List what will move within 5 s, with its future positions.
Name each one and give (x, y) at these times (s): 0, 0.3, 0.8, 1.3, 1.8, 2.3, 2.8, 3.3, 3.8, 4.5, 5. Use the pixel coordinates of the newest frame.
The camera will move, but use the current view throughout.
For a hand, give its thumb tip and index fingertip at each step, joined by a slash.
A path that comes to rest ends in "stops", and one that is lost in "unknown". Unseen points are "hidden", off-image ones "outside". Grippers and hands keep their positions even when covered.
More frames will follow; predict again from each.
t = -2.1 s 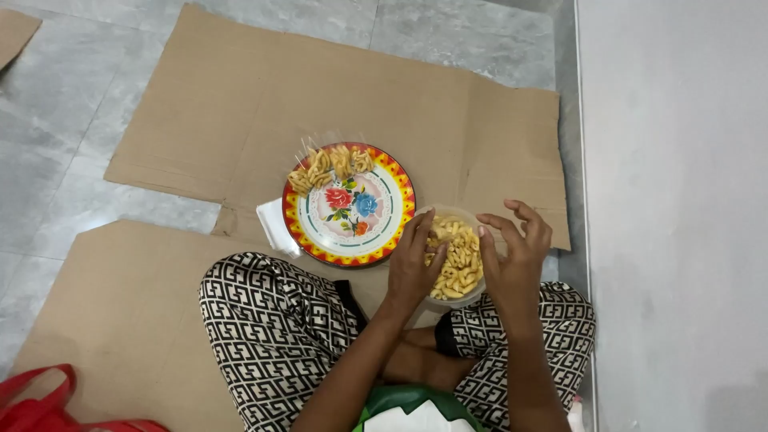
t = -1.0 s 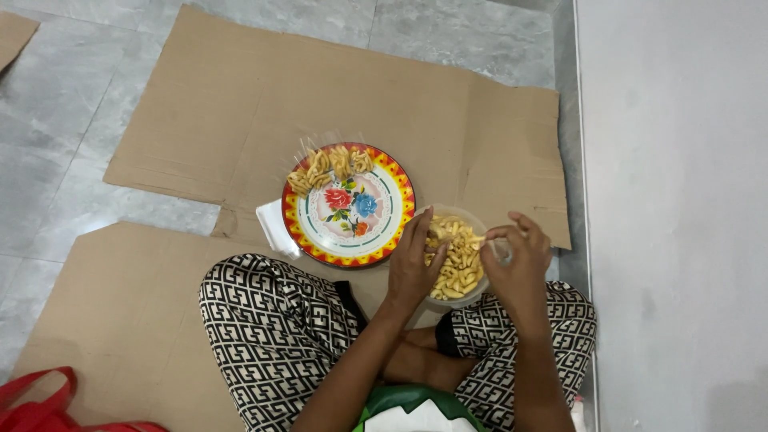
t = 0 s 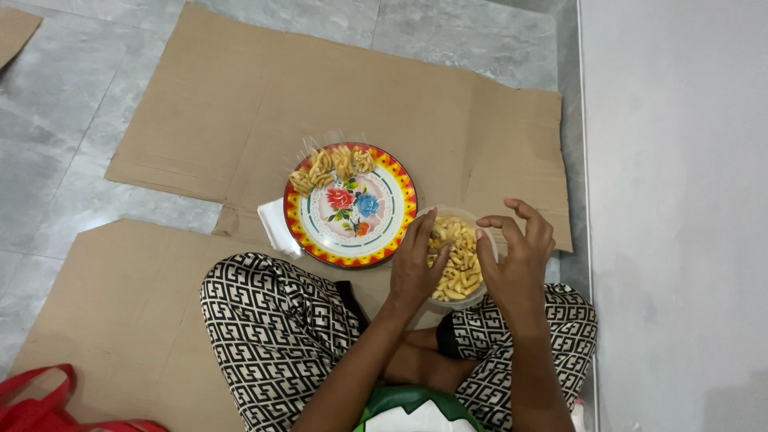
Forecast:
left hand: (448, 243)/(435, 206) (448, 243)/(435, 206) (445, 244)/(437, 208) (447, 245)/(441, 212) (449, 247)/(426, 202) (444, 245)/(442, 222) (447, 249)/(440, 213) (437, 241)/(435, 214) (420, 231)/(428, 215) stops
right hand: (482, 230)/(479, 225) (481, 242)/(468, 236) (467, 244)/(448, 228) (468, 239)/(446, 228) (468, 227)/(454, 221) (479, 226)/(464, 235) (471, 219)/(456, 238) (506, 212)/(480, 214) (457, 262)/(448, 258) (468, 260)/(468, 254) (478, 228)/(474, 216)

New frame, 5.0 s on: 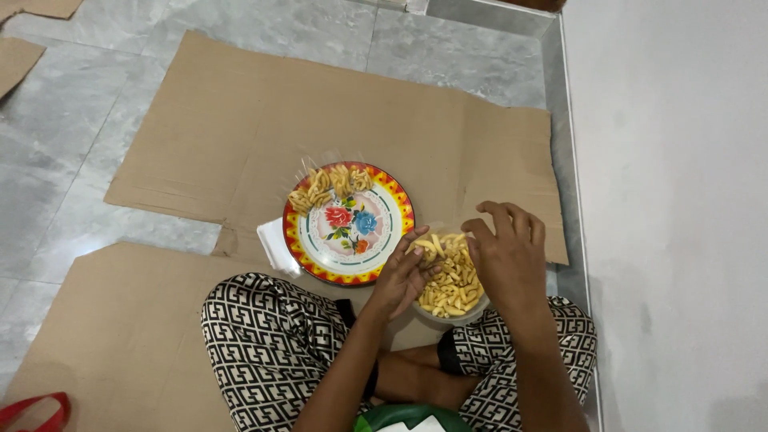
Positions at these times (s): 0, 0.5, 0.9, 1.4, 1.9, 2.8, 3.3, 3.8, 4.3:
right hand: (471, 242)/(468, 231) (483, 247)/(459, 240) (471, 258)/(437, 243) (472, 259)/(445, 250) (479, 258)/(445, 247) (480, 256)/(448, 249) (480, 259)/(444, 241) (480, 257)/(447, 238) (473, 260)/(447, 249)

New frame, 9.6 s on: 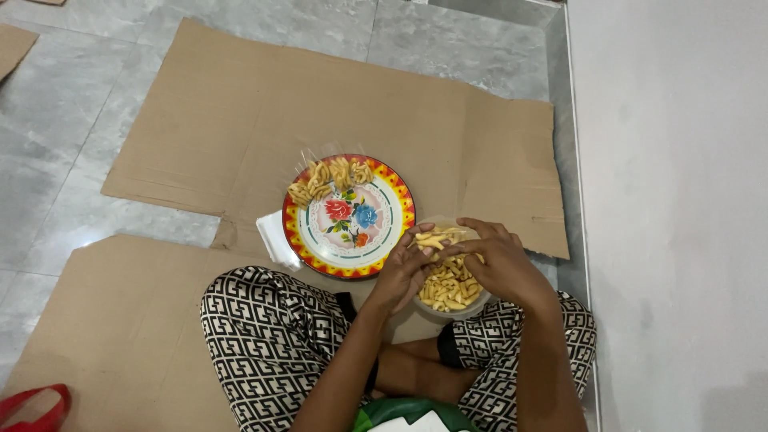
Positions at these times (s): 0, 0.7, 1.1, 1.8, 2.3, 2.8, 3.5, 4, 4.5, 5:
left hand: (431, 251)/(431, 224) (413, 243)/(416, 218) stops
right hand: (470, 256)/(449, 256) (443, 267)/(441, 266) (480, 244)/(479, 244) (472, 231)/(454, 229) (463, 249)/(440, 245) (473, 251)/(443, 247) (455, 265)/(454, 259) (449, 262)/(457, 257) (455, 266)/(460, 262) (458, 266)/(460, 262)

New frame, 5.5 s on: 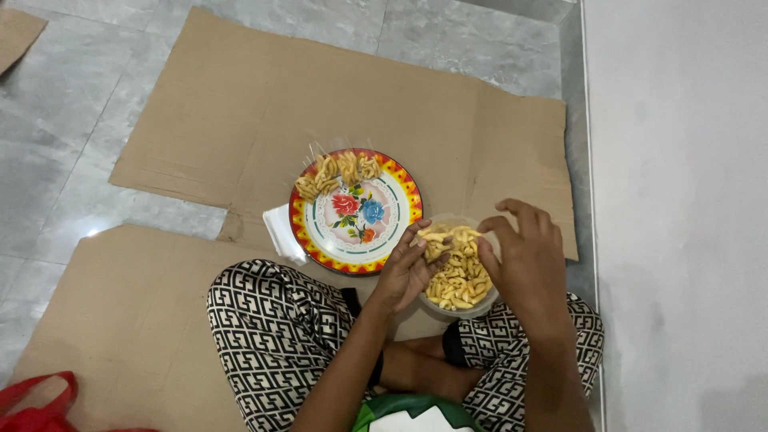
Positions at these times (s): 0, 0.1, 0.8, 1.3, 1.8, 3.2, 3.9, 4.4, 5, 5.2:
right hand: (482, 239)/(483, 231) (476, 238)/(478, 229) (462, 230)/(467, 225) (477, 231)/(449, 210) (470, 242)/(446, 233) (483, 227)/(483, 225) (473, 248)/(468, 247) (466, 267)/(468, 261) (472, 265)/(469, 258) (474, 267)/(472, 259)

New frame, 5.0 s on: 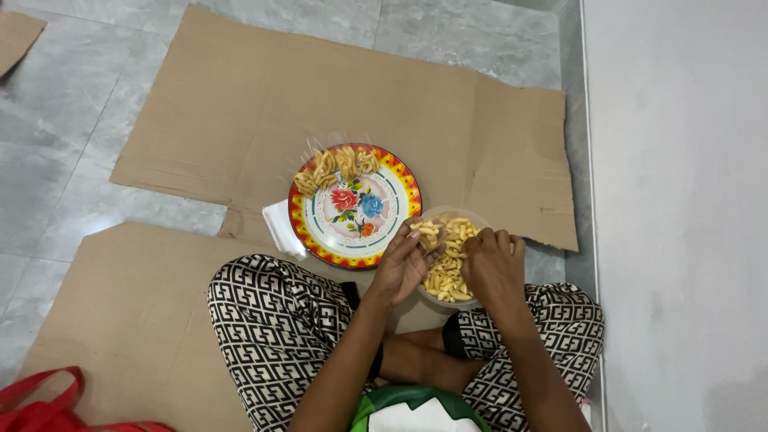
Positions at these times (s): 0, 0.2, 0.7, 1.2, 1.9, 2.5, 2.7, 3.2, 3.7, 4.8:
right hand: (472, 259)/(469, 252) (475, 261)/(472, 253) (483, 230)/(480, 223) (464, 225)/(456, 224) (456, 235)/(444, 238) (447, 280)/(443, 270) (441, 283)/(441, 266) (451, 278)/(451, 261) (465, 252)/(468, 244) (452, 219)/(454, 221)

